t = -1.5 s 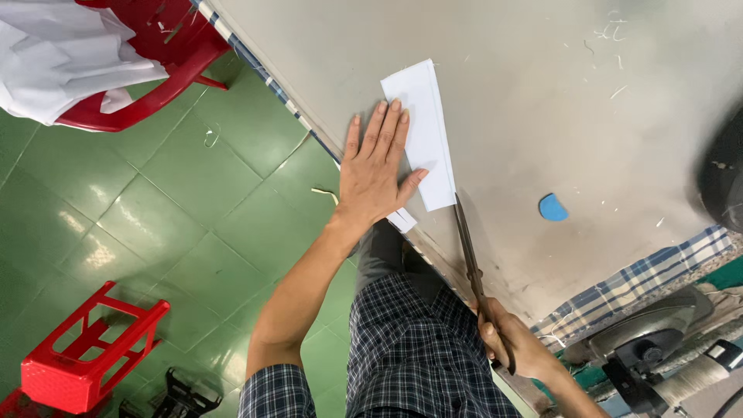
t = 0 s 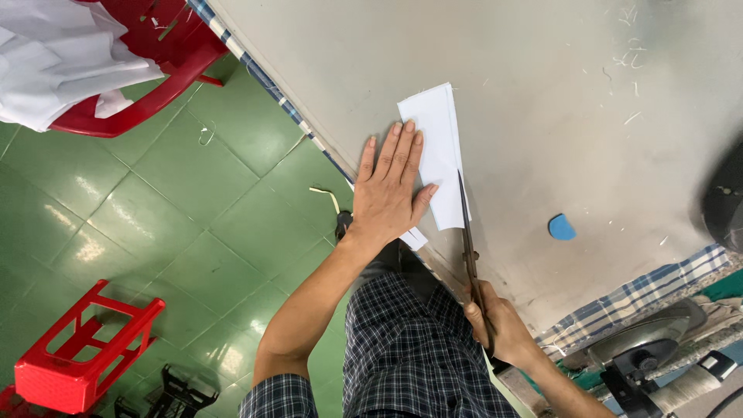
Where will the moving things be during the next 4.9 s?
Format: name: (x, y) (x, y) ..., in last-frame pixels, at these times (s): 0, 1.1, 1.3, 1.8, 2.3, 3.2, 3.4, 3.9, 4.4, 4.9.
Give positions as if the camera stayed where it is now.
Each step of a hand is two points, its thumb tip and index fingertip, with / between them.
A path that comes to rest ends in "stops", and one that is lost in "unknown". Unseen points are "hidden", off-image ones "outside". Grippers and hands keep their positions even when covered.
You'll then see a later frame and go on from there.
large dark tailor's scissors: (470, 255) (464, 213) (460, 198) (456, 181) (461, 178) outside outside outside outside outside
white tapered fabric piece: (439, 153) (439, 153) (439, 153) (439, 153) (439, 153) (371, 178) (337, 220) (545, 174) (710, 263) (710, 263)
long thin white fabric offcuts: hidden hidden hidden hidden hidden (566, 159) (671, 49) hidden hidden hidden
left hand: (437, 183)/(421, 134) (429, 164)/(414, 114) (429, 163)/(414, 113) (427, 164)/(413, 114) (428, 168)/(413, 116) (331, 153)/(317, 147) (329, 175)/(321, 167) (581, 183)/(579, 188) (448, 224)/(439, 202) (526, 213)/(540, 174)
right hand: (466, 307)/(460, 297) (466, 270)/(456, 259) (459, 256)/(452, 248) (457, 233)/(450, 244) (459, 228)/(452, 233) (721, 116)/outside (646, 102)/(717, 39) (692, 243)/(714, 232) outside (658, 315)/(655, 298)

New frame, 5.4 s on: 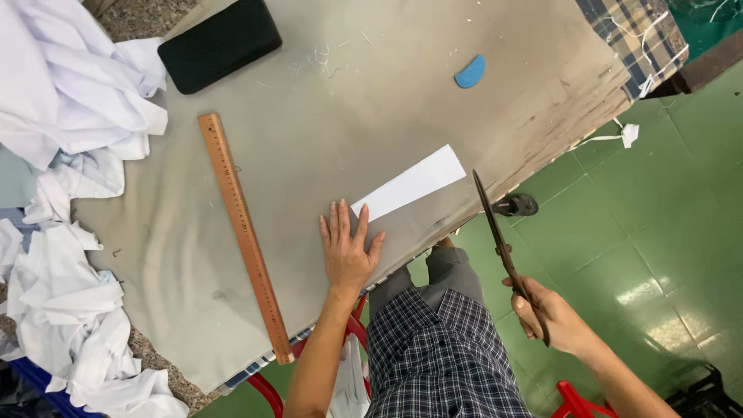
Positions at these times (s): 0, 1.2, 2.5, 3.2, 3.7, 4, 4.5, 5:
large dark tailor's scissors: (504, 251) (477, 228) (485, 236) (436, 269) (434, 265) (434, 263) (538, 270) (504, 294)
left hand: (383, 234)/(365, 206) (379, 234)/(355, 206) (379, 223)/(355, 195) (380, 224)/(356, 197) (381, 225)/(355, 197) (379, 225)/(355, 198) (383, 256)/(363, 230) (344, 265)/(327, 241)
right hand: (516, 301)/(500, 287) (485, 268)/(473, 272) (495, 263)/(481, 273) (443, 308)/(428, 300) (440, 302)/(426, 302) (439, 302)/(428, 301) (535, 300)/(517, 300) (513, 346)/(509, 328)

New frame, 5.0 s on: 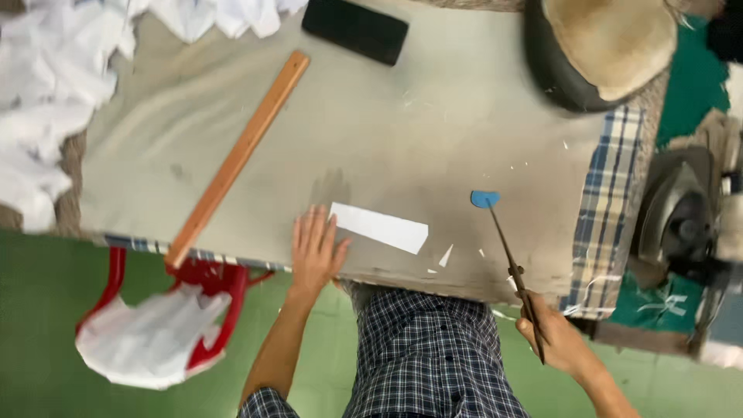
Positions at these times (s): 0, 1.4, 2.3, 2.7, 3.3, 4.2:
large dark tailor's scissors: (515, 273) (479, 270) (441, 269) (438, 267) stops
white tapered fabric piece: (380, 228) (345, 215) stops
left hand: (350, 239)/(333, 215) (386, 243)/(375, 238) (382, 247)/(390, 249) (385, 246)/(389, 248) (385, 249)/(389, 249) (381, 255)/(385, 253)
right hand: (518, 320)/(514, 302) (519, 291)/(512, 296) (475, 290)/(469, 293) (469, 289)/(465, 290) (459, 289)/(460, 290) (460, 297)/(462, 292)

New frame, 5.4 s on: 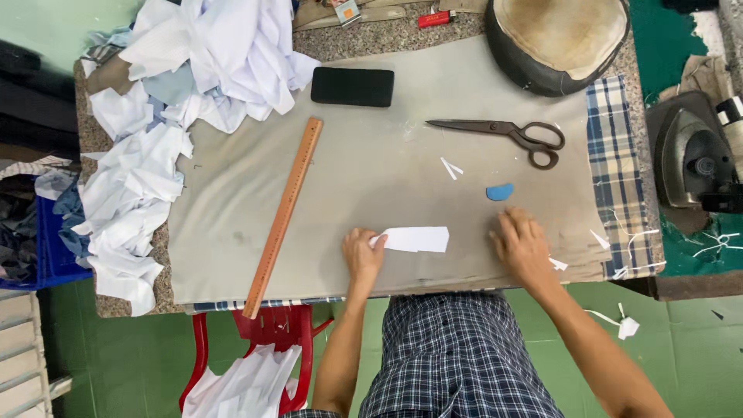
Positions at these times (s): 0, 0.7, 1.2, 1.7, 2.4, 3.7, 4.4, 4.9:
white tapered fabric piece: (412, 239) (391, 239) (391, 239) (391, 239) (389, 237) (406, 238) (438, 232) (460, 229)
white tapered fabric piece: hidden hidden hidden hidden hidden (361, 236) (279, 245) (283, 243)
blue tailor's chalk: (499, 192) (503, 201) (445, 64) (384, 1) (389, 5) hidden hidden hidden
steam iron: (700, 163) (700, 163) (700, 163) (700, 163) (700, 163) (725, 168) (461, 228) (556, 235)
short white fabric slivers: (450, 168) (450, 168) (450, 168) (450, 168) (742, 385) hidden hidden hidden
left hand: (387, 237)/(377, 237) (355, 240)/(341, 235) (357, 241)/(338, 236) (354, 246)/(340, 244) (358, 232)/(350, 237) (479, 247)/(437, 231) (322, 247)/(288, 238) (339, 256)/(313, 247)
right hand: (494, 233)/(499, 216) (499, 205)/(507, 197) (453, 69)/(453, 56) (392, 9)/outside (707, 314)/(740, 312) (725, 145)/(731, 138) (427, 240)/(443, 221) (536, 246)/(551, 222)

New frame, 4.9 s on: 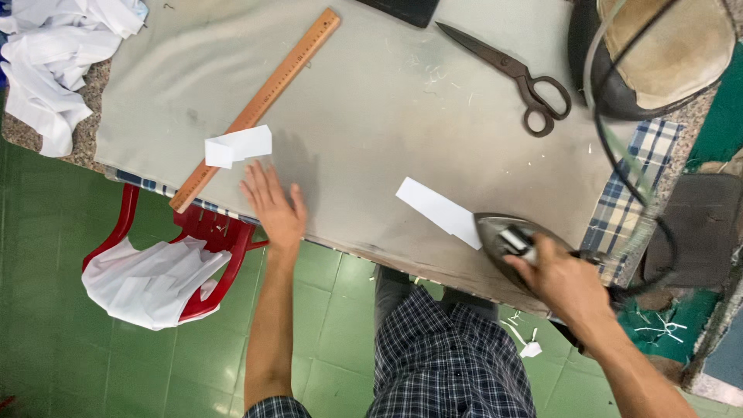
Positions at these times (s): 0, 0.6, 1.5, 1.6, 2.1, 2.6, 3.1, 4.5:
white tapered fabric piece: (440, 211) (455, 210) (409, 215) (409, 215) (410, 220) (397, 216) (407, 223) (405, 220)
steam iron: (532, 258) (596, 223) (596, 223) (596, 223) (596, 223) (596, 223) (596, 223) (526, 260)
left hand: (296, 185)/(269, 163) (428, 196)/(419, 171) (450, 281)/(450, 242) (414, 236)/(407, 209) (378, 200)/(369, 203) (443, 255)/(437, 225) (454, 266)/(442, 226) (463, 265)/(448, 223)
right hand: (510, 264)/(537, 245) (461, 275)/(466, 239) (515, 265)/(526, 246) (478, 259)/(483, 248) (441, 221)/(446, 209) (443, 233)/(438, 223) (612, 277)/(636, 236) (500, 278)/(519, 243)

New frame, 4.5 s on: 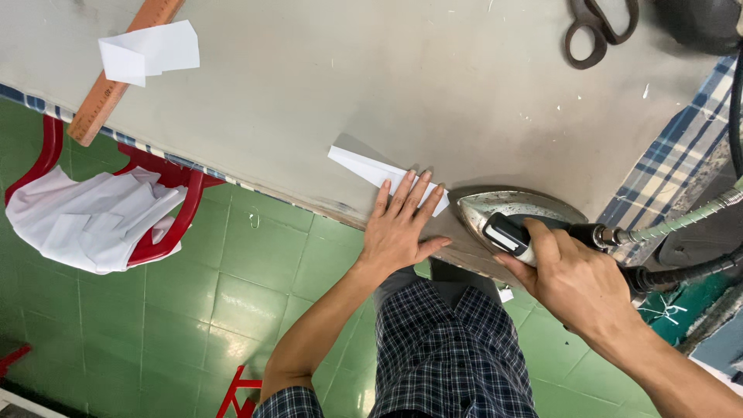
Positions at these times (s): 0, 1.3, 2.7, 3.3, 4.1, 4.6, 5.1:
steam iron: (532, 236) (519, 216) (501, 193) (464, 170) (421, 151) (428, 162) (424, 155)
black rectangular block: hidden hidden hidden hidden outside outside (200, 103)
left hand: (455, 239)/(442, 185) (399, 207)/(387, 158) (367, 184)/(350, 137) (366, 181)/(342, 133) (301, 77)/(260, 30) outside (270, 121)/(231, 72)
right hand: (500, 264)/(532, 222) (482, 244)/(510, 202) (459, 223)/(481, 178) (413, 200)/(436, 153) (361, 160)/(394, 143) (358, 174)/(396, 141) (371, 176)/(396, 146)

